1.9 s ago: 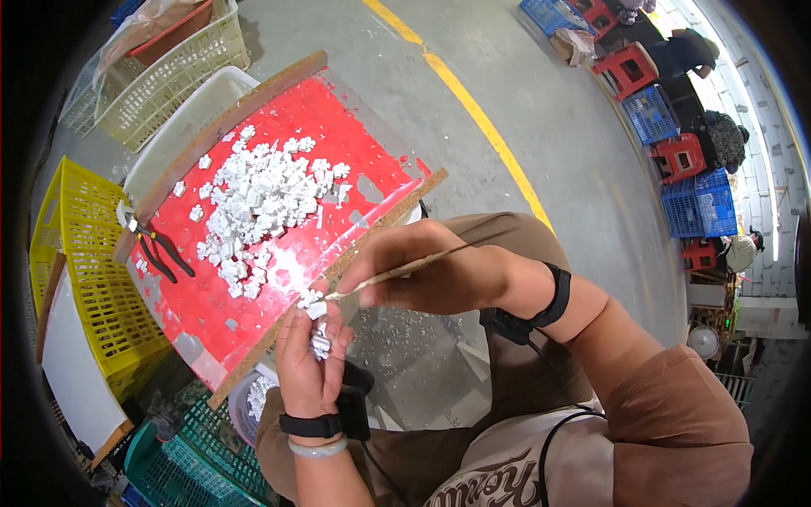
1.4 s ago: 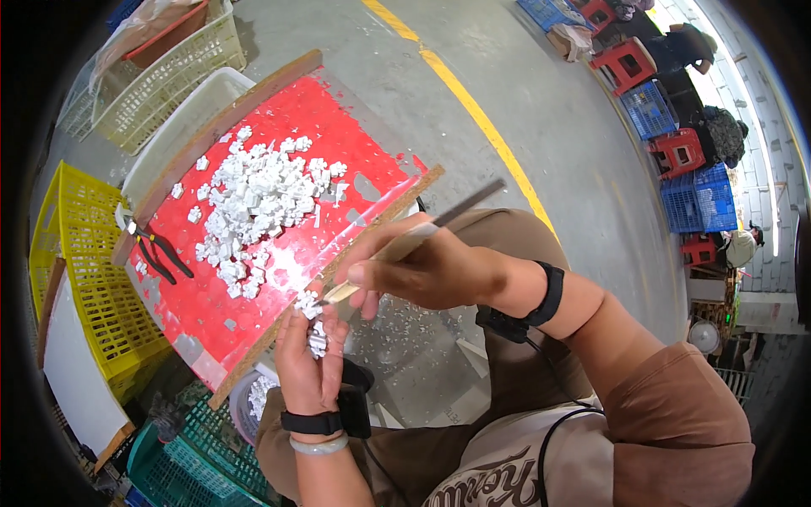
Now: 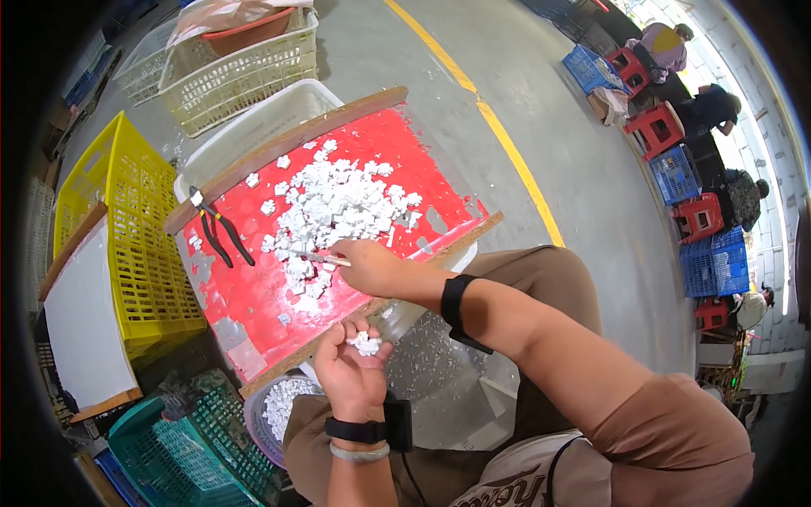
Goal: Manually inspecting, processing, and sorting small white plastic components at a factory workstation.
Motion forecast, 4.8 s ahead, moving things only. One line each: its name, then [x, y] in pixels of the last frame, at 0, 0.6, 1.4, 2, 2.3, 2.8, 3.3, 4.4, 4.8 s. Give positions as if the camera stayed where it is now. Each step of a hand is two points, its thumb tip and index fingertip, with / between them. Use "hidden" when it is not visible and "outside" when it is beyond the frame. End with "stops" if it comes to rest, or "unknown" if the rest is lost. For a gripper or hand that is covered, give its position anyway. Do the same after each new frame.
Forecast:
metal scraping blade with taped grip: [332, 260] [371, 267] [416, 272] [419, 272] [420, 277] [417, 280] [416, 281] [354, 277] [394, 272]
handful of small white plastic pieces: [365, 343] [369, 358] [411, 355] [405, 362] [406, 361] [404, 361] [404, 352] [359, 365] [353, 338]
white paw-shaped plastic piece: hidden [361, 297] [403, 302] [398, 303] [397, 303] [391, 308] [399, 314] hidden hidden
white paw-shaped plastic piece: hidden hidden hidden hidden hidden hidden hidden [338, 295] [369, 304]
left hand: [341, 324]/[346, 326] [352, 315]/[347, 302] [433, 345]/[434, 342] [390, 315]/[392, 316] [392, 315]/[393, 313] [387, 318]/[392, 313] [390, 311]/[399, 300] [332, 321]/[329, 303] [367, 312]/[366, 304]
right hand: [343, 268]/[335, 259] [374, 310]/[366, 289] [416, 308]/[409, 296] [418, 302]/[414, 297] [417, 297]/[414, 297] [422, 299]/[422, 299] [415, 310]/[403, 305] [346, 297]/[357, 304] [384, 302]/[382, 296]

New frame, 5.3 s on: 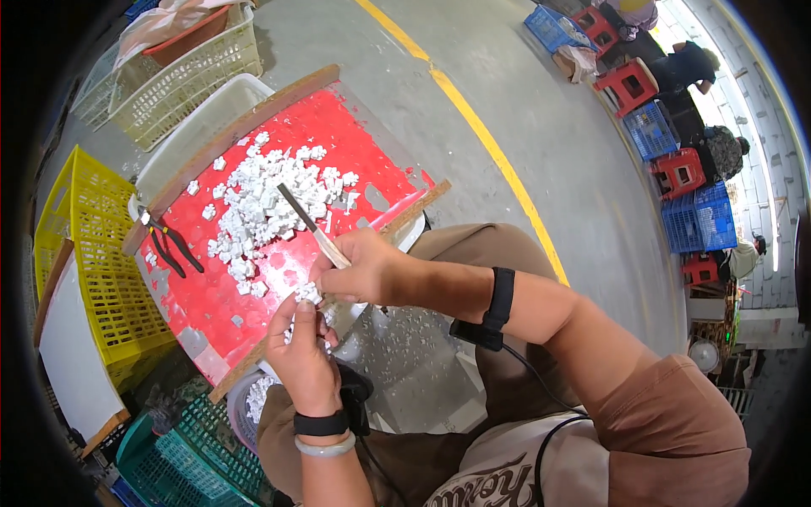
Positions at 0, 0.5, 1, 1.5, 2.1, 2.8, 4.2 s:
metal scraping blade with taped grip: [329, 250] [340, 231] [341, 255] [397, 217] [427, 293] [424, 287] [412, 337]
handful of small white plastic pieces: [322, 342] [298, 332] [334, 338] [327, 331] stops
white paw-shaped plastic piece: [308, 294] [318, 299] [329, 302] hidden hidden hidden hidden
left hand: [303, 304]/[303, 294] [313, 308]/[307, 295] [315, 305]/[330, 291] [307, 303]/[330, 290] [309, 302]/[329, 296] [308, 303]/[327, 294] [303, 303]/[321, 306]
right hand: [324, 286]/[324, 290] [343, 270]/[345, 271] [334, 288]/[327, 283] [370, 208]/[364, 247] [379, 310]/[368, 305] [374, 306]/[361, 302] [376, 320]/[354, 318]

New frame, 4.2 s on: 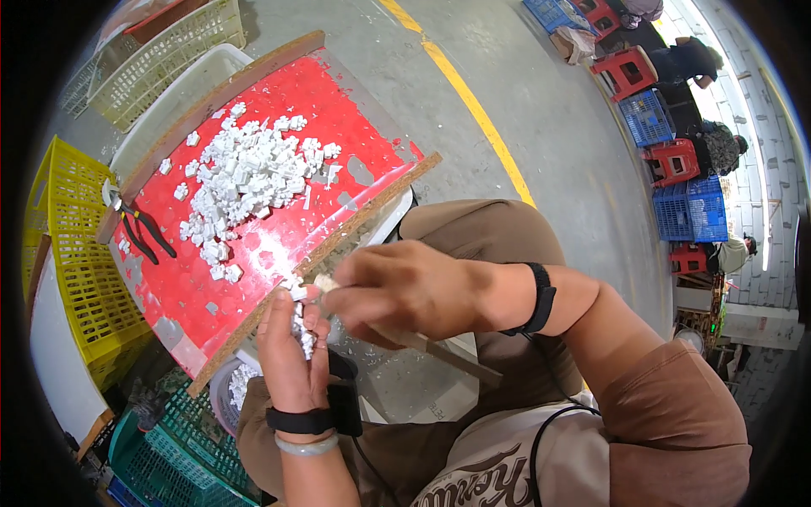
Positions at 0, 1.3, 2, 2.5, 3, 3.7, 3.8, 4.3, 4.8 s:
metal scraping blade with taped grip: [399, 332] [398, 223] [237, 266] [258, 243] [323, 235] [324, 224] [320, 226] [353, 218] [333, 229]
handful of small white plastic pieces: [302, 323] [302, 326] [277, 350] [274, 345] [305, 331] [307, 334] [306, 335] [310, 345] [309, 333]
white paw-shaped plastic piece: hidden hidden hidden [243, 281] [290, 281] [290, 279] [291, 280] [295, 283] [304, 273]
left hand: [278, 291]/[298, 293] [278, 301]/[296, 274] [254, 320]/[264, 313] [249, 318]/[238, 291] [281, 288]/[289, 281] [285, 289]/[294, 288] [288, 293]/[293, 292] [295, 296]/[289, 283] [293, 289]/[295, 284]
right hand: [358, 312]/[332, 312] [348, 240]/[337, 241] [251, 271]/[249, 260] [259, 276]/[269, 271] [310, 274]/[305, 270] [313, 271]/[319, 276] [312, 270]/[313, 274] [350, 272]/[348, 265] [324, 279]/[322, 263]

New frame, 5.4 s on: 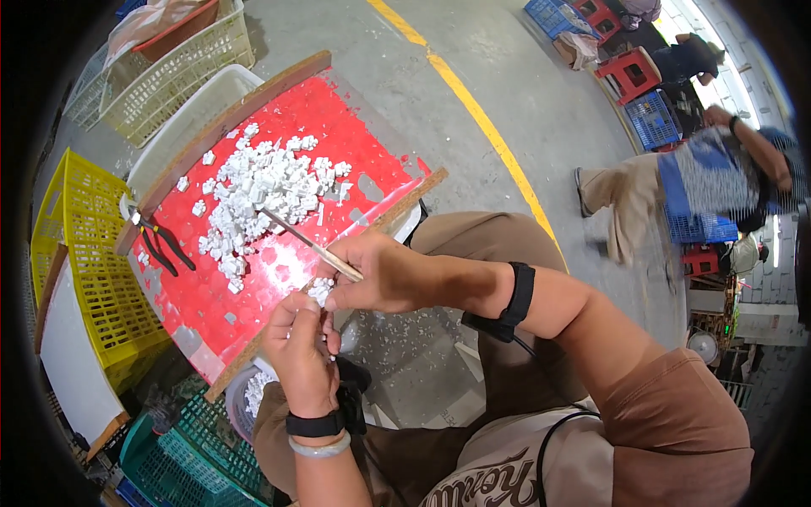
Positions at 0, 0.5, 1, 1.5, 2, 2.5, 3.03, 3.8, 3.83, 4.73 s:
metal scraping blade with taped grip: [336, 262] [334, 263] [325, 254] [333, 253] [340, 250] [408, 221] [414, 257] [418, 259] [417, 262] [420, 267]
handful of small white plastic pieces: [326, 345] [322, 340] [318, 332] [318, 336] [322, 337] [315, 332] stops
left hand: [304, 301]/[311, 303] [309, 301]/[313, 304] [330, 307]/[333, 310] [300, 303]/[310, 299] [301, 300]/[309, 297] [291, 304]/[301, 290] [292, 306]/[308, 297] stops
right hand: [331, 306]/[328, 282] [339, 305]/[337, 284] [325, 288]/[329, 270] [333, 297]/[329, 274] [325, 288]/[346, 284] [363, 234]/[348, 266] [361, 299]/[348, 291] [366, 302]/[346, 295] stops

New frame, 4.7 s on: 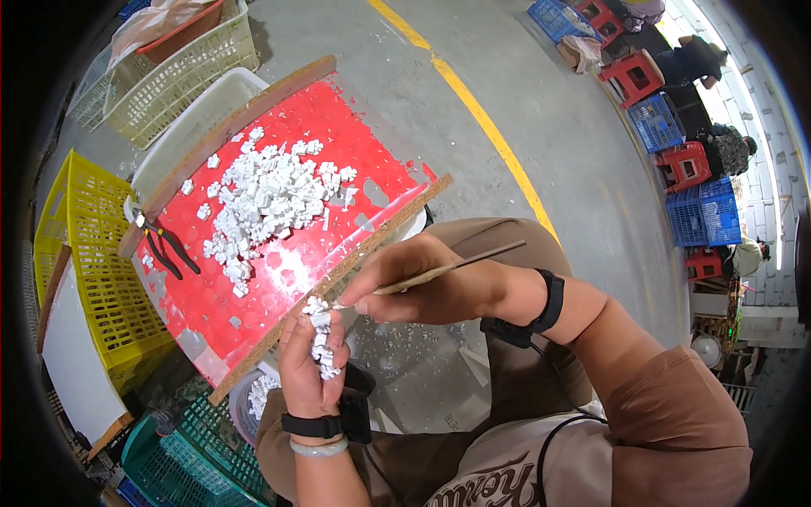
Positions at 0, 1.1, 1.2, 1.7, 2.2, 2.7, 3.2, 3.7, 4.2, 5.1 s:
metal scraping blade with taped grip: [427, 275] [418, 262] [419, 265] [417, 244] [385, 299] hidden hidden [693, 434] [701, 404] [631, 476]
handful of small white plastic pieces: [322, 340] [323, 341] [323, 341] [320, 343] [319, 339] [319, 336] [362, 409] [441, 470] outside outside
left hand: [301, 314]/[315, 304] [302, 315]/[316, 304] [302, 315]/[316, 304] [302, 318]/[314, 312] [297, 318]/[318, 313] [311, 314]/[328, 319] [349, 388]/[371, 381] [431, 463]/[443, 436] outside/[435, 498] outside/[508, 480]
right hand: [370, 314]/[351, 304] [368, 297]/[356, 299] [369, 301]/[356, 301] [363, 285]/[356, 291] [349, 327]/[348, 331] unknown

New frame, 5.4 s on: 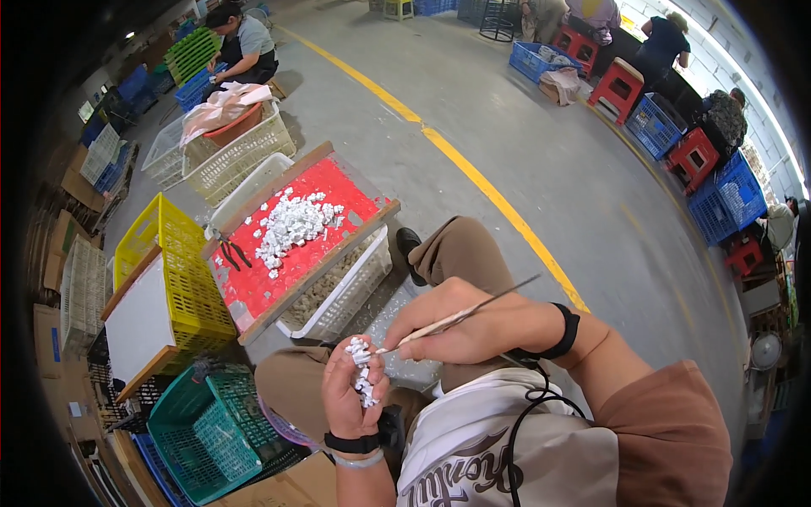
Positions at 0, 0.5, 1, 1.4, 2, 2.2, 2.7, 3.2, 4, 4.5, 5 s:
metal scraping blade with taped grip: [450, 319] [453, 347] [451, 384] [454, 380] [460, 368] [460, 379] [458, 378] [458, 376] [458, 359] [462, 348] [451, 319]
right hand: [409, 353]/[396, 348] [408, 363]/[393, 355] [431, 372]/[397, 367] [432, 375]/[398, 369] [429, 369]/[405, 361] [430, 377]/[403, 368] [433, 377]/[402, 365] [420, 374]/[400, 368] [414, 371]/[404, 368] [419, 365]/[407, 359] [415, 344]/[403, 331]

